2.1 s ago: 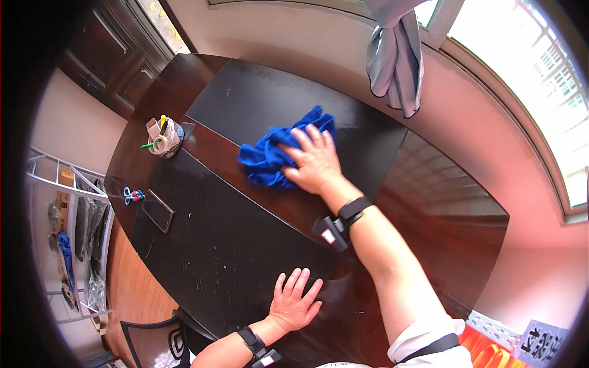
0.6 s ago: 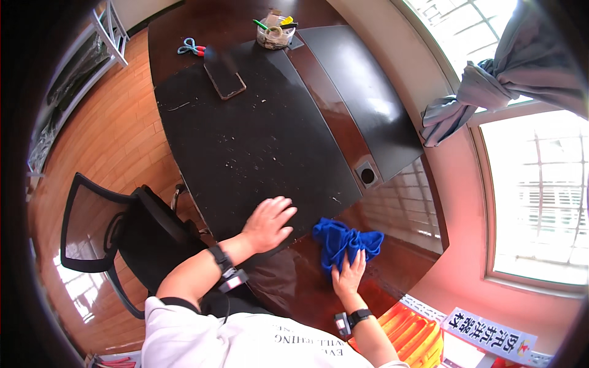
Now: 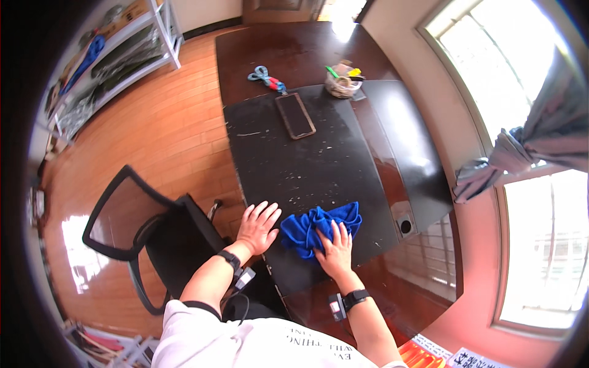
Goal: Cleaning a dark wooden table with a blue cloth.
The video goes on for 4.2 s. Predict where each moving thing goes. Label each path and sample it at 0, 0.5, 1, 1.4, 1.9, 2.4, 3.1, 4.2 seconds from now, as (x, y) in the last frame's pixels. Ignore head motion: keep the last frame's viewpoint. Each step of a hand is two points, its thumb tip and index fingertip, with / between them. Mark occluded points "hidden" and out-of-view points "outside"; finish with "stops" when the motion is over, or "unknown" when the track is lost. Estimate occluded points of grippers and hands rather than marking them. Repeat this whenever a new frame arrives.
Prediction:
blue cloth: (319, 227) (320, 254) (320, 260) (330, 262) (330, 269) (325, 270) (321, 223) (342, 138)
black mesh office chair: (164, 239) (164, 239) (164, 239) (164, 239) (148, 228) (146, 226) (152, 215) hidden
left hand: (276, 232)/(279, 211) (268, 245)/(271, 226) (168, 269)/(161, 257) (132, 226)/(120, 211) (120, 183)/(111, 169) (103, 206)/(89, 193) (180, 170)/(179, 149) (232, 149)/(247, 126)
right hand: (315, 249)/(318, 229) (318, 278)/(318, 257) (318, 285)/(320, 262) (327, 287)/(330, 261) (319, 291)/(331, 265) (310, 288)/(329, 266) (301, 233)/(321, 218) (324, 141)/(336, 134)

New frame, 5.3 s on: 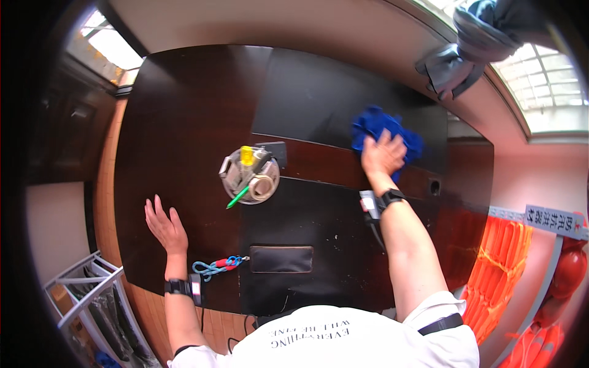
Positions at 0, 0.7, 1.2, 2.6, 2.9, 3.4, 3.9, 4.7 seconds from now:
blue cloth: (385, 138) (421, 99) (252, 79) (333, 94) (263, 82) (312, 62) (329, 173) (318, 205)
round pen holder with stationery: (250, 175) (250, 175) (250, 175) (250, 175) (250, 175) (250, 175) (250, 175) (297, 152)
left hand: (171, 209)/(156, 195) (193, 185)/(180, 169) (194, 185)/(180, 169) (202, 176)/(186, 162) (204, 175)/(187, 161) (204, 173)/(187, 160) (204, 168)/(188, 155) (278, 152)/(275, 142)
right hand: (366, 139)/(384, 130) (411, 93)/(427, 96) (255, 89)/(254, 71) (326, 105)/(333, 88) (266, 97)/(264, 78) (311, 77)/(317, 60) (324, 195)/(329, 177) (323, 230)/(321, 214)

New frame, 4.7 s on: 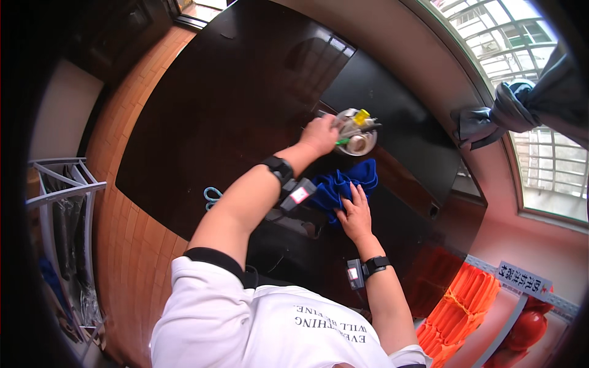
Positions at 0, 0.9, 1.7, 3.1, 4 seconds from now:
blue cloth: (342, 187) (313, 112) (309, 131) (217, 222) (260, 138)
round pen holder with stationery: (354, 132) (371, 139) stops
left hand: (335, 127)/(333, 119) (195, 134)/(188, 116) (236, 199)/(232, 180) (181, 270)/(176, 261) (143, 264)/(141, 257)
right hand: (338, 210)/(342, 196) (309, 127)/(313, 112) (309, 148)/(311, 128) (237, 244)/(223, 235) (257, 154)/(267, 135)

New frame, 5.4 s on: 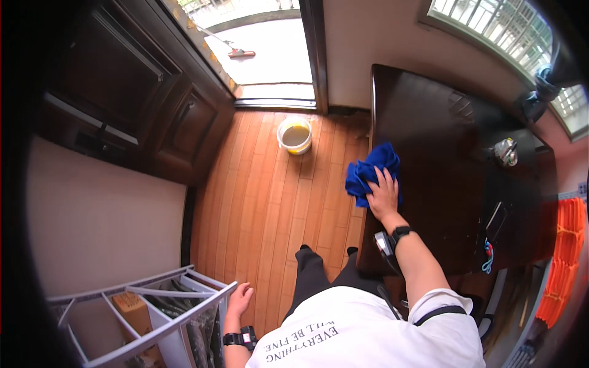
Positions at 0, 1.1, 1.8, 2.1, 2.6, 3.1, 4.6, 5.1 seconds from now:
blue cloth: (372, 173) (385, 106) (382, 102) (394, 172) (432, 198) (443, 103) (427, 107) (414, 178)
left hand: (251, 287)/(248, 282) (240, 177)/(238, 176) (266, 116)/(264, 114) (334, 89)/(339, 81) (373, 101)/(383, 80) (370, 104)/(383, 84) (374, 104)/(389, 85) (374, 104)/(389, 85)
right hand: (370, 194)/(368, 181) (370, 116)/(382, 100) (379, 123)/(379, 108) (389, 198)/(401, 186) (412, 201)/(441, 201) (435, 108)/(448, 102) (414, 120)/(421, 114) (415, 200)/(421, 193)

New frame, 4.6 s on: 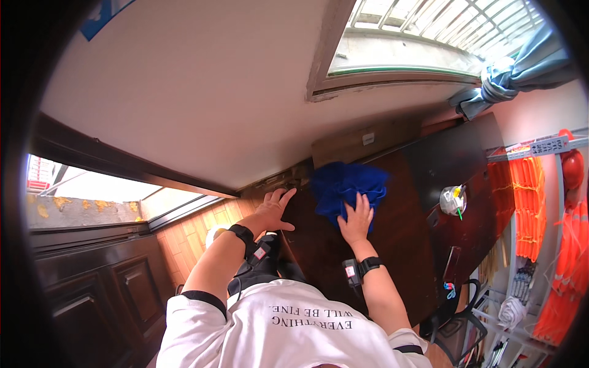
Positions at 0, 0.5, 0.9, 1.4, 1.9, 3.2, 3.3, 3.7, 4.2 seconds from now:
blue cloth: (348, 190) (361, 267) (365, 263) (352, 297) (362, 315) (329, 223) (330, 223) (315, 206) (284, 189)
left hand: (290, 229)/(293, 188) (289, 226)/(292, 184) (285, 225)/(290, 182) (280, 216)/(285, 175) (277, 214)/(280, 182) (194, 322)/(197, 322) (191, 318)/(193, 318) (189, 307)/(191, 305) (196, 312)/(197, 311)
right hand: (339, 218)/(344, 205) (370, 290)/(373, 279) (350, 277)/(366, 261) (342, 318)/(349, 306) (344, 327)/(361, 319) (321, 236)/(334, 220) (321, 237)/(334, 220) (307, 222)/(314, 201) (282, 193)/(287, 177)

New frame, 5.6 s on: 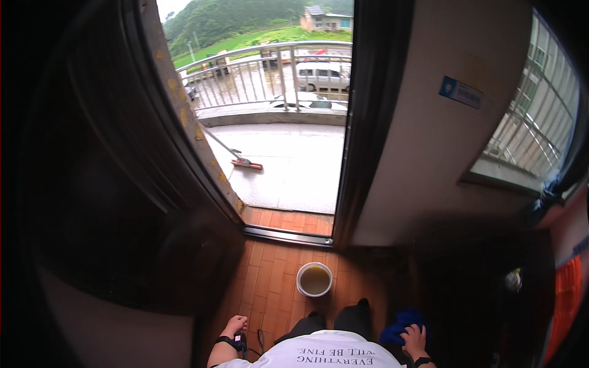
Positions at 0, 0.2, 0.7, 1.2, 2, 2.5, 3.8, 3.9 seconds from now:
blue cloth: (402, 329) (403, 344) (423, 348) outside outside outside outside outside
left hand: (247, 317)/(248, 321) (248, 299)/(249, 301) (284, 301)/(282, 302) (331, 283)/(329, 282) (410, 327)/(426, 317) outside/(425, 356) (449, 360)/(451, 350) (448, 360)/(449, 351)
right hand: (403, 344)/(401, 336) (407, 355)/(407, 347) (414, 364)/(427, 355) outside outside outside outside outside

